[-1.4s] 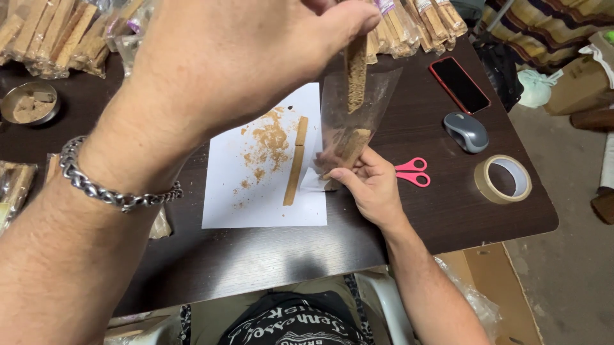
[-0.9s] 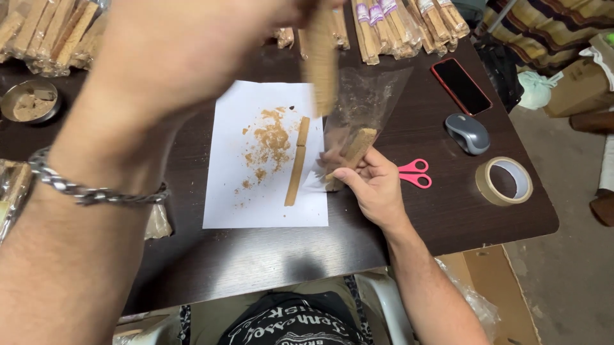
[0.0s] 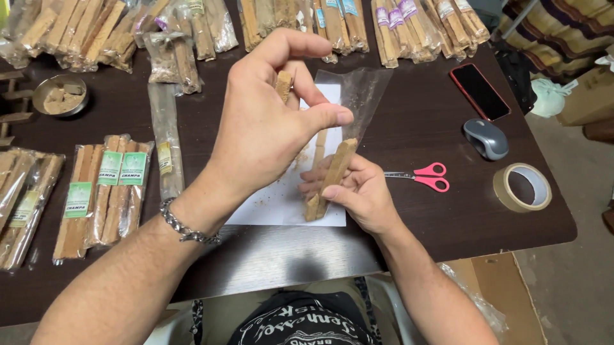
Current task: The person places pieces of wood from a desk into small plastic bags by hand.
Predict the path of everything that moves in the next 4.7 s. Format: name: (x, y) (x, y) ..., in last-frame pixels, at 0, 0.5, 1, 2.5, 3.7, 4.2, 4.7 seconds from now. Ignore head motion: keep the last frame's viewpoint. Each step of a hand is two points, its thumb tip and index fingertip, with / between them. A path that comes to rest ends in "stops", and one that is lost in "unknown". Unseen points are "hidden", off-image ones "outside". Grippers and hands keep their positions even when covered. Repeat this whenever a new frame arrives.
clear plastic bag with wood inside: (341, 139) (329, 135) (329, 136) (328, 140) (340, 121) (348, 117) (346, 118)
long wooden stick: (284, 86) (268, 79) (253, 85) (324, 84) (336, 120) (331, 142) (328, 151)
left hand: (351, 111)/(328, 53) (338, 99)/(312, 59) (339, 104)/(297, 51) (350, 59)/(352, 73) (335, 149)/(308, 99) (309, 192)/(303, 190) (319, 180)/(312, 178)
right hand: (324, 192)/(319, 168) (308, 182)/(307, 158) (302, 165)/(311, 154) (306, 173)/(312, 156) (320, 149)/(314, 135) (324, 146)/(326, 125) (330, 141)/(328, 123)

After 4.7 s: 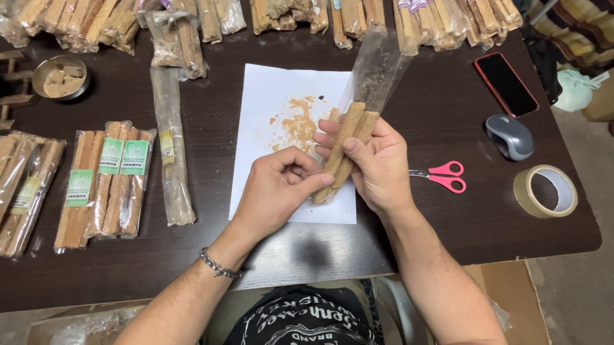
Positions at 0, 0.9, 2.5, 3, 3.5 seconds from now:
clear plastic bag with wood inside: (361, 113) (403, 99) (427, 99) (414, 101) (410, 104)
long wooden stick: (340, 149) (372, 129) (397, 122) (394, 114) (393, 116)
short wooden stick: (334, 117) (334, 117) outside (452, 21) (453, 65)
left hand: (329, 179)/(321, 176) (338, 181)/(326, 161) outside unknown
right hand: (342, 139)/(340, 118) (368, 128)/(372, 107) (389, 125)/(391, 105) (377, 128)/(382, 109) (378, 130)/(383, 112)

